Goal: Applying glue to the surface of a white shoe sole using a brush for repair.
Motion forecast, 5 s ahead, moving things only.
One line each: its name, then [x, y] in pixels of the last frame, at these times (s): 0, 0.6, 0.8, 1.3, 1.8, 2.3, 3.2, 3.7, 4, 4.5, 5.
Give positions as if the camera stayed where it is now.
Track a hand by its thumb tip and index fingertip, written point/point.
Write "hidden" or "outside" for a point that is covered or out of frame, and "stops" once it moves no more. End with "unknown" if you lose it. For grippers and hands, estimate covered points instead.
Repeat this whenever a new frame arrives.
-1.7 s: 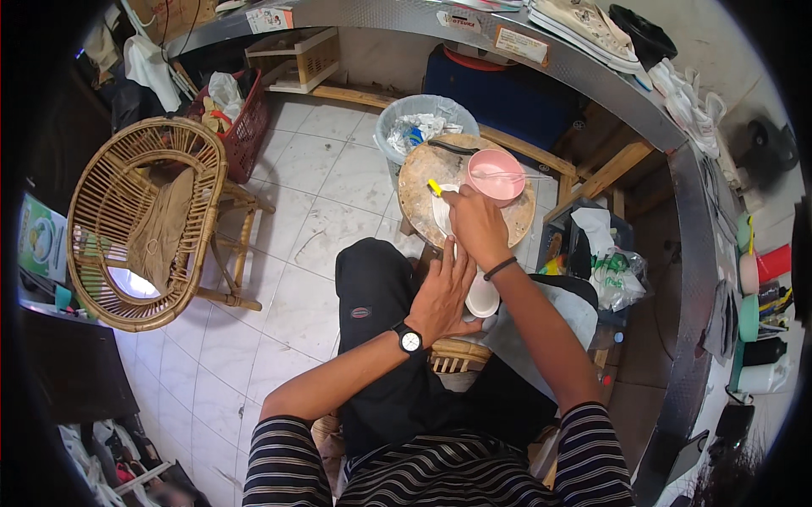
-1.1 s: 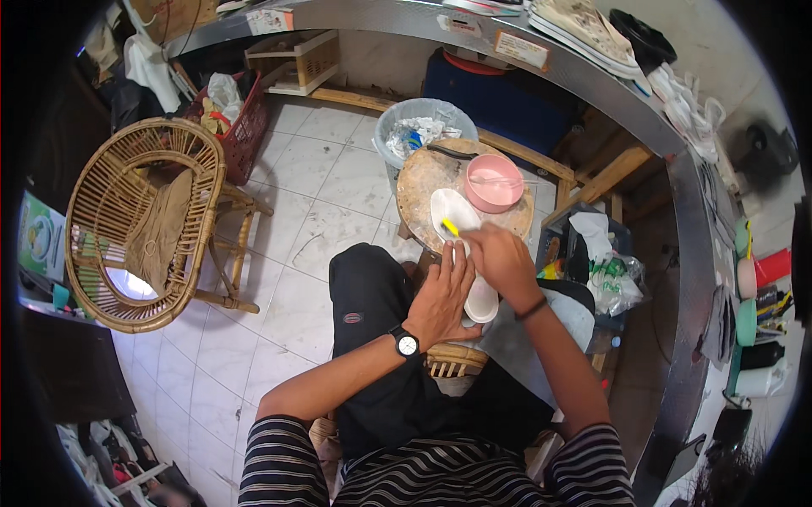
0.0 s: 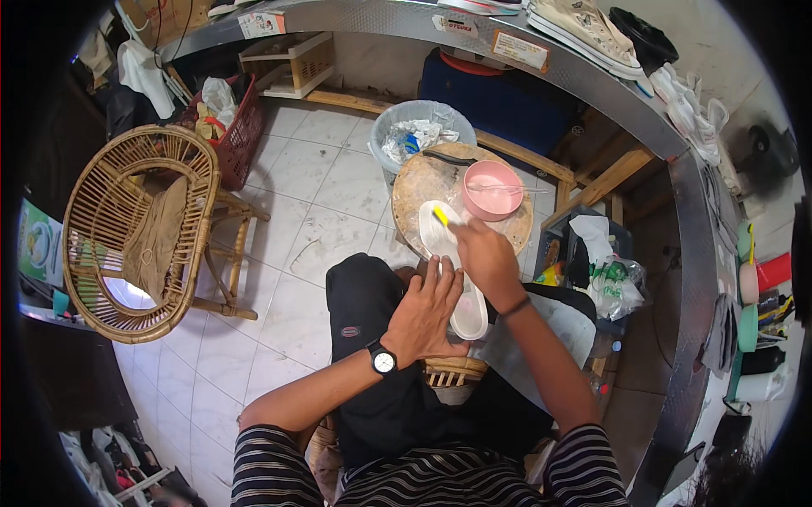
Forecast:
yellow toothbrush: [449, 224] [449, 229] [445, 229] [448, 250] [447, 221] [462, 235] [436, 221] [434, 205] [435, 208] [440, 240] [458, 230]
right hand: [463, 241]/[454, 230] [461, 245]/[453, 237] [457, 253]/[451, 239] [453, 259]/[445, 243] [462, 248]/[452, 235] [476, 244]/[468, 234] [449, 234]/[441, 230] [452, 226]/[442, 219] [453, 226]/[447, 219] [451, 246]/[444, 239] [470, 236]/[463, 228]

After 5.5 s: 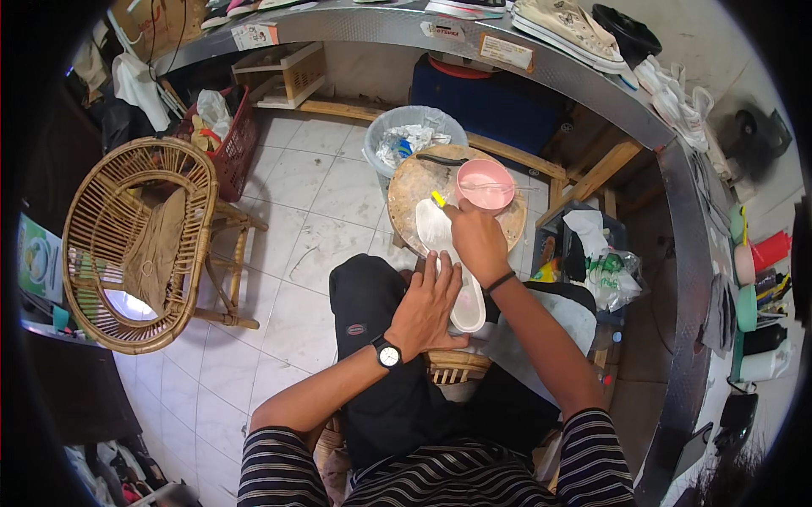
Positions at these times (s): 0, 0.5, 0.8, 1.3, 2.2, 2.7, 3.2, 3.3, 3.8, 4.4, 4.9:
yellow toothbrush: [445, 207] [469, 231] [461, 218] [444, 229] [437, 232] [446, 211] [453, 218] [465, 248] [520, 206] [498, 196] [443, 215]
white shoe sole: [452, 262] [454, 263] [453, 263] [451, 264] [452, 263] [453, 262] [453, 262] [453, 262] [451, 254] [440, 234] [440, 233]
right hand: [468, 227]/[459, 217] [482, 241]/[473, 232] [479, 246]/[472, 236] [455, 248]/[451, 240] [452, 242]/[442, 232] [463, 230]/[452, 221] [468, 229]/[459, 220] [478, 257]/[471, 247] [528, 218]/[527, 207] [505, 210]/[499, 201] [457, 239]/[447, 219]

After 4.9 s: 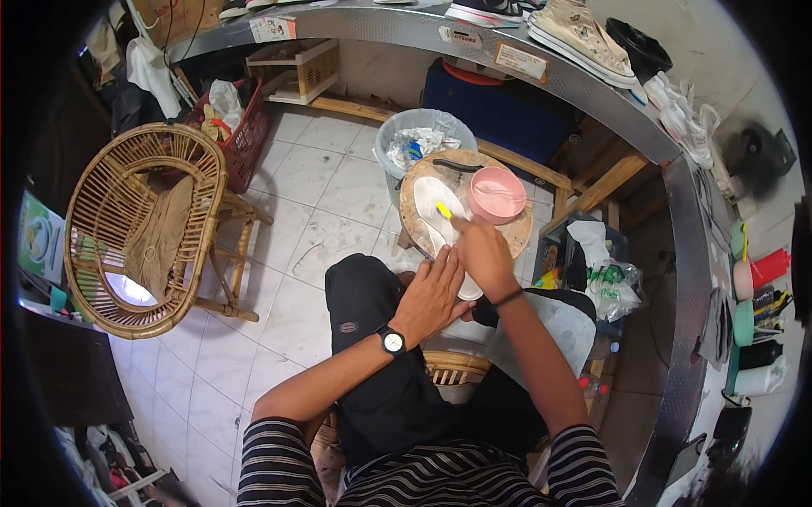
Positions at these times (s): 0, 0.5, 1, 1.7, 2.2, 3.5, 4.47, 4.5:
yellow toothbrush: [452, 218] [455, 233] [444, 227] [448, 225] [443, 222] [451, 231] [458, 236] [463, 239]

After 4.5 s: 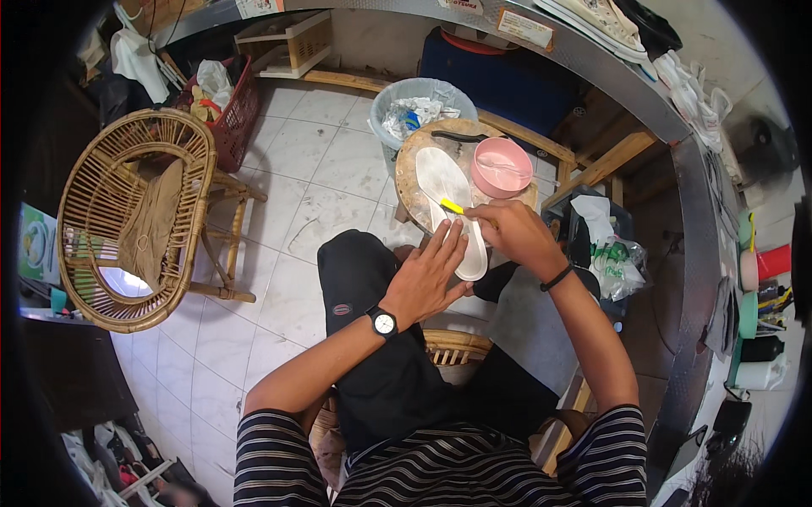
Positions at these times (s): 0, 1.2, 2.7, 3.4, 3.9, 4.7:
yellow toothbrush: [464, 213] [464, 211] [447, 186] [456, 190] [449, 174] [519, 175]
right hand: [475, 220]/[461, 209] [475, 216]/[459, 205] [464, 207]/[452, 190] [472, 212]/[461, 197] [464, 193]/[456, 179] [534, 182]/[523, 171]

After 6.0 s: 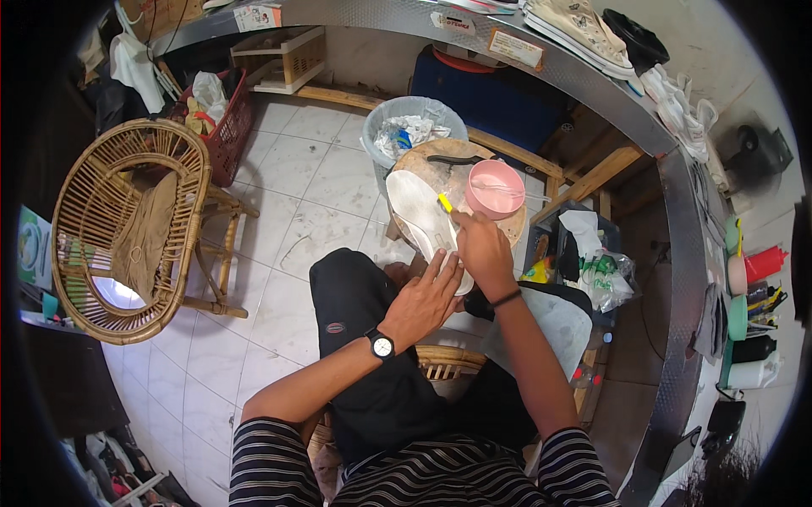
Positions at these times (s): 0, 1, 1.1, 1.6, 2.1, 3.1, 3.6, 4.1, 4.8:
yellow toothbrush: [452, 212] [454, 238] [442, 211] [449, 220] [449, 236] [448, 219] [459, 242] [466, 244] [428, 202]
right hand: [468, 235]/[459, 218] [462, 248]/[453, 234] [460, 238]/[451, 224] [467, 245]/[459, 229] [459, 241]/[449, 233] [467, 245]/[458, 231] [474, 259]/[466, 245] [473, 253]/[467, 239] [446, 216]/[433, 205]

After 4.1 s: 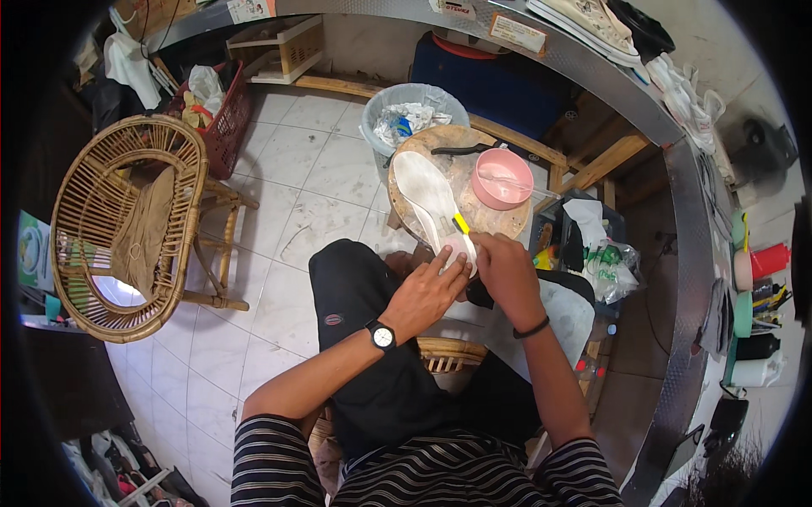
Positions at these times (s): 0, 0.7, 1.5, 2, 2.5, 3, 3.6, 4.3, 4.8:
yellow toothbrush: [468, 233] [429, 190] [421, 192] [514, 185] [492, 217] [443, 204] [446, 211] [449, 228] [443, 219]
left hand: [452, 288]/[464, 265] [449, 288]/[461, 266] [446, 289]/[464, 269] [438, 282]/[461, 256] [454, 295]/[460, 256] [449, 303]/[454, 262] [458, 314]/[459, 264] [454, 326]/[466, 275] [453, 326]/[465, 275]
right hand: [476, 243]/[469, 229] [447, 205]/[434, 193] [434, 201]/[423, 189] [526, 189]/[520, 181] [503, 222]/[498, 211] [463, 229]/[455, 215] [459, 239]/[450, 220] [464, 248]/[457, 230] [460, 249]/[452, 230]

